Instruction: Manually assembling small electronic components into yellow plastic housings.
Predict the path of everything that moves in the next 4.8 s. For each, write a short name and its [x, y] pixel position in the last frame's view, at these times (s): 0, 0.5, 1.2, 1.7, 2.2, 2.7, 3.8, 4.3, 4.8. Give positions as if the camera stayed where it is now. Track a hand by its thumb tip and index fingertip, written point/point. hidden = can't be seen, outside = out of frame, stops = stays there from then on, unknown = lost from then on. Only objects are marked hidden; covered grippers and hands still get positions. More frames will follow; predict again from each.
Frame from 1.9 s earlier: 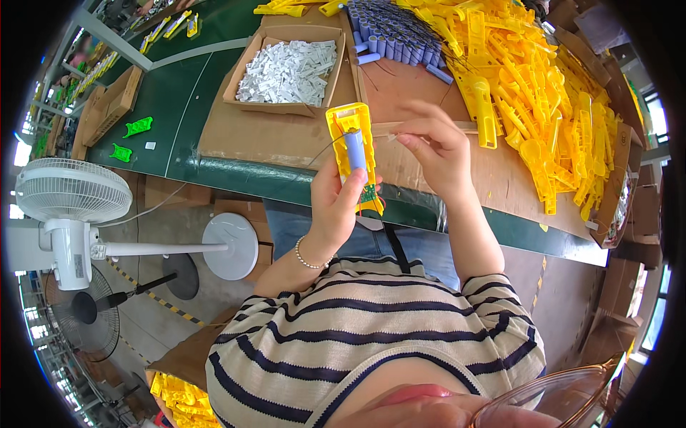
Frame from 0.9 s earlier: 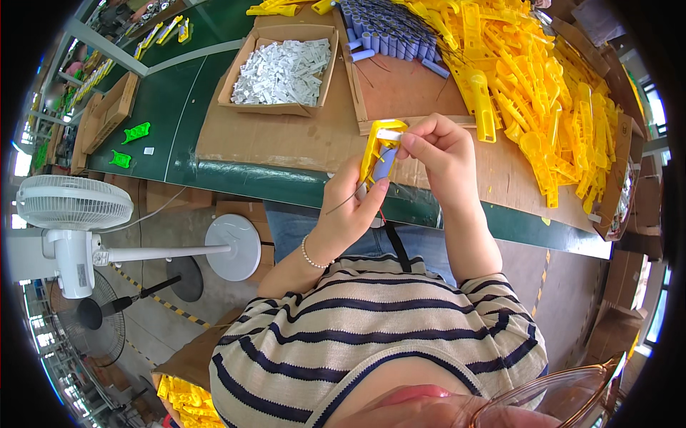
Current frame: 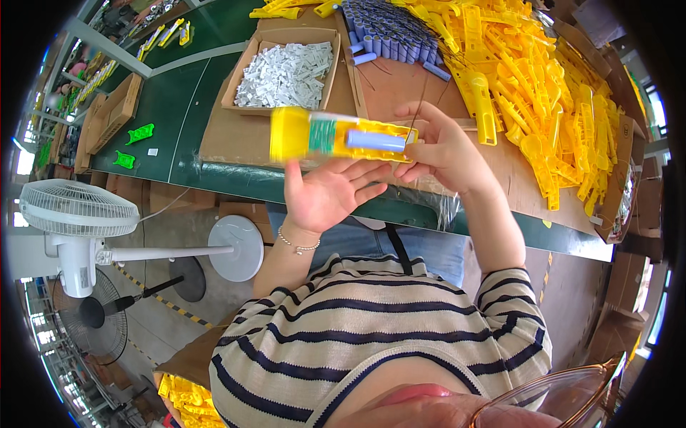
yellow plastic housing with battery: [341, 137] [337, 126] [223, 24] [216, 24] stops
yellow plastic housing: hidden hidden hidden hidden hidden hidden outside [352, 80] [280, 86]
white wired clip: hidden hidden hidden hidden hidden hidden [381, 32] [399, 101] [413, 187]
left hand: [288, 154]/[370, 145] [352, 153]/[350, 137] [225, 24]/[225, 27] [211, 23]/[195, 23] [219, 76]/[219, 59] [237, 80]/[239, 66] [274, 74]/[278, 55] [326, 65]/[360, 40] [261, 94]/[264, 45]
right hand: [404, 151]/[395, 117] [360, 176]/[359, 139] [417, 133]/[416, 118] outside outside outside outside [399, 141]/[367, 112] [408, 197]/[394, 183]

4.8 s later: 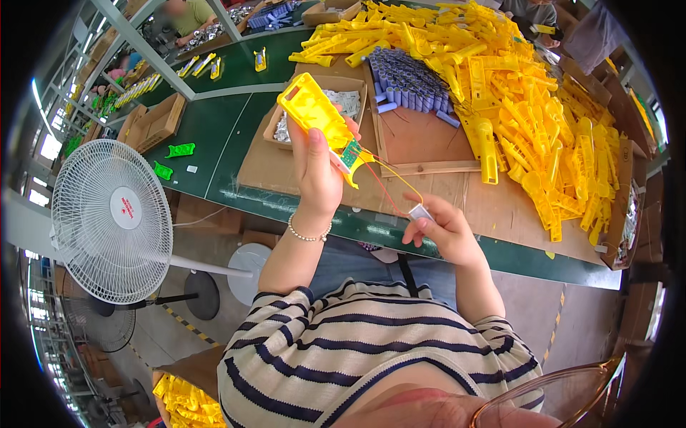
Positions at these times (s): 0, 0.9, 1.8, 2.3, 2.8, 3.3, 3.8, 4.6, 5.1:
yellow plastic housing: [322, 126] [379, 175] [407, 209] [413, 205] [393, 173] [386, 170] [381, 167] [391, 170] [386, 165]
white wired clip: [420, 215] [419, 185] hidden hidden hidden hidden hidden hidden hidden
left hand: [309, 130]/[311, 93] [366, 179]/[386, 167] [401, 209]/[415, 213] [403, 205]/[422, 214] [381, 184]/[396, 165] [380, 187]/[391, 175] [371, 181]/[389, 170] [378, 183]/[394, 167] [378, 179]/[393, 167]
right hand: [416, 224]/[405, 212] [428, 186]/[428, 177] [419, 188]/[412, 182] [429, 171]/[422, 169] [403, 189]/[409, 182] [400, 199]/[407, 202] [395, 199]/[399, 196] stops

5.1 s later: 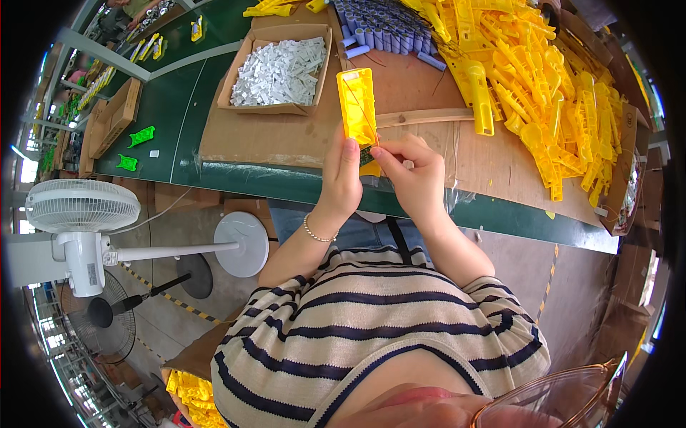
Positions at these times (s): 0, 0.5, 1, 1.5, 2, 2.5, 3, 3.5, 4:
yellow plastic housing: [359, 120] [356, 120] [348, 129] [359, 139] [351, 138] [377, 133] [378, 135] [378, 147] [364, 155]
purple battery with wires: [431, 61] [431, 61] [431, 61] [431, 61] [426, 59] [395, 127] [385, 141] [376, 141] [354, 138]
left hand: [349, 139]/[368, 120] [363, 145]/[369, 127] [354, 145]/[362, 135] [358, 155]/[372, 134] [352, 154]/[364, 132] [381, 155]/[384, 143] [382, 166]/[381, 148] [380, 172]/[385, 148] [364, 154]/[376, 150]
right hand: [375, 156]/[377, 152] [374, 159]/[381, 166] [403, 123]/[402, 122] [453, 66]/[455, 67] [449, 63]/[446, 60] [410, 136]/[414, 121] [397, 141]/[401, 127] [384, 128]/[394, 105] [363, 132]/[370, 111]

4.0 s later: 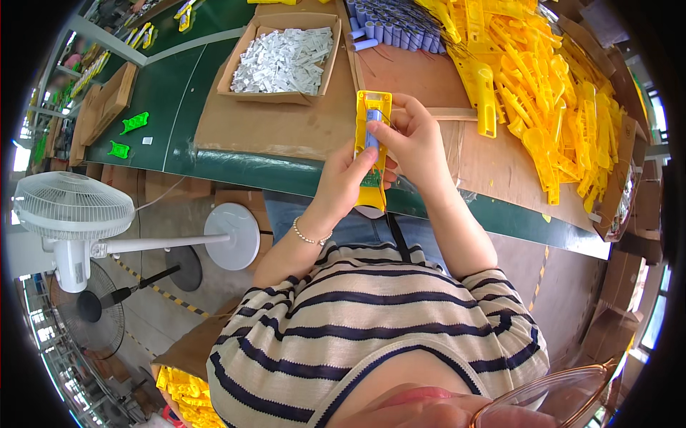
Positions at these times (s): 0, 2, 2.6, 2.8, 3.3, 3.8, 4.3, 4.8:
yellow plastic housing: [372, 150] [384, 162] [386, 196] [381, 186] [363, 106] [337, 78] [230, 20] [218, 16]
purple battery with wires: [373, 131] [392, 165] [391, 187] [390, 170] [371, 126] [335, 89] [230, 17] [218, 15]
left hand: [373, 148]/[384, 145] [389, 185]/[383, 169] [391, 172]/[398, 181] [358, 136]/[397, 164] [328, 140]/[355, 102] [341, 110]/[319, 71] [232, 18]/[229, 18] [220, 15]/[216, 23]
right hand: [373, 126]/[380, 106] [414, 135]/[418, 126] [392, 146]/[379, 131] [397, 130]/[384, 120] [380, 156]/[374, 135] [350, 137]/[360, 103] [435, 117]/[435, 95] [439, 104]/[439, 93]

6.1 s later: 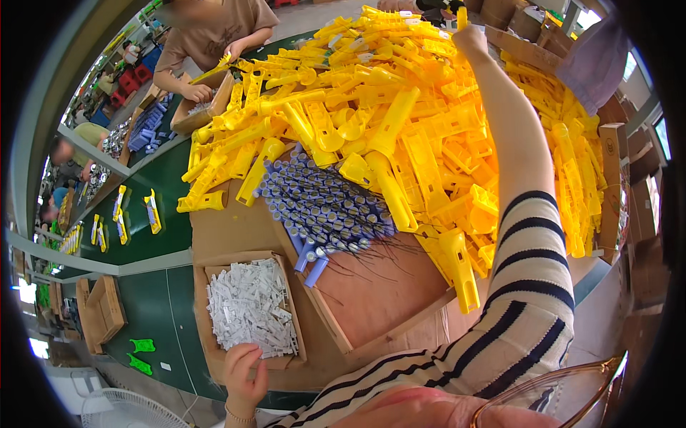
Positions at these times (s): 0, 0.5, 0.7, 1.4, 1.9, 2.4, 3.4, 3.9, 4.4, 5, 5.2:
yellow plastic housing: [462, 19] [505, 212] [380, 378] outside [308, 415] [353, 392] [407, 399] [413, 404] [405, 403] [412, 403] [411, 398]
white wired clip: hidden [429, 312] [421, 350] [402, 412] [453, 406] [473, 409] [413, 377] hidden hidden hidden hidden
left hand: [263, 365]/[260, 353] [337, 372]/[307, 343] [415, 391]/[382, 362] outside/[300, 413] outside/[311, 393] [364, 414]/[363, 374] [403, 410]/[408, 382] [400, 420]/[420, 392] [380, 420]/[418, 405] [392, 417]/[419, 395] [396, 414]/[418, 384]
right hand: [457, 34]/[460, 32] [487, 245]/[486, 214] [385, 413]/[393, 390] [399, 415]/[390, 409] [441, 414]/[445, 410] [459, 418]/[466, 401] [444, 373]/[452, 364] [429, 387]/[416, 371] [421, 383]/[411, 367] [442, 383]/[420, 374] [439, 371]/[420, 362]

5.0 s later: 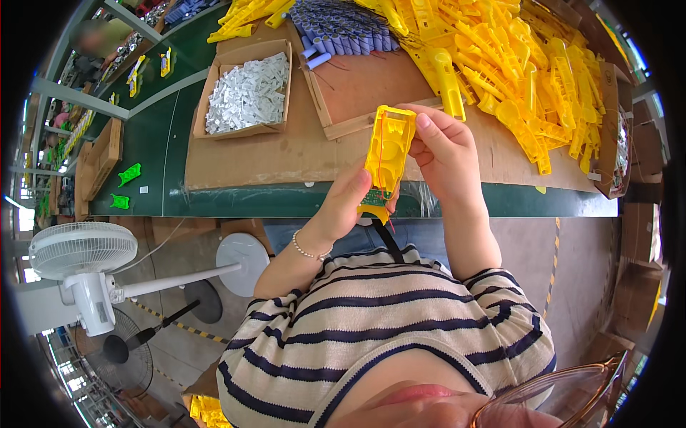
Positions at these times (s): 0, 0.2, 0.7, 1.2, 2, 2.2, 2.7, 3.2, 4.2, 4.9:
yellow plastic housing: [387, 160] [387, 161] [388, 151] [395, 200] [398, 192] [400, 188] [384, 186] [396, 177] [330, 135] [315, 146]
white wired clip: hidden hidden [394, 129] [392, 166] [403, 154] [404, 150] [392, 140] [397, 137] hidden hidden
left hand: [361, 169]/[397, 173] [367, 168]/[397, 156] [393, 180]/[376, 136] [381, 178]/[397, 164] [381, 180]/[392, 166] [385, 185]/[391, 168] [362, 169]/[378, 159] [396, 213]/[388, 152] [328, 157]/[343, 133] [324, 162]/[329, 137]
right hand: [421, 117]/[398, 111] [419, 114]/[399, 108] [409, 136]/[400, 95] [415, 169]/[382, 124] [429, 156]/[397, 117] [431, 148]/[398, 111] [418, 134]/[389, 111] [415, 138]/[395, 108] [359, 173]/[365, 174] [382, 99]/[381, 96]

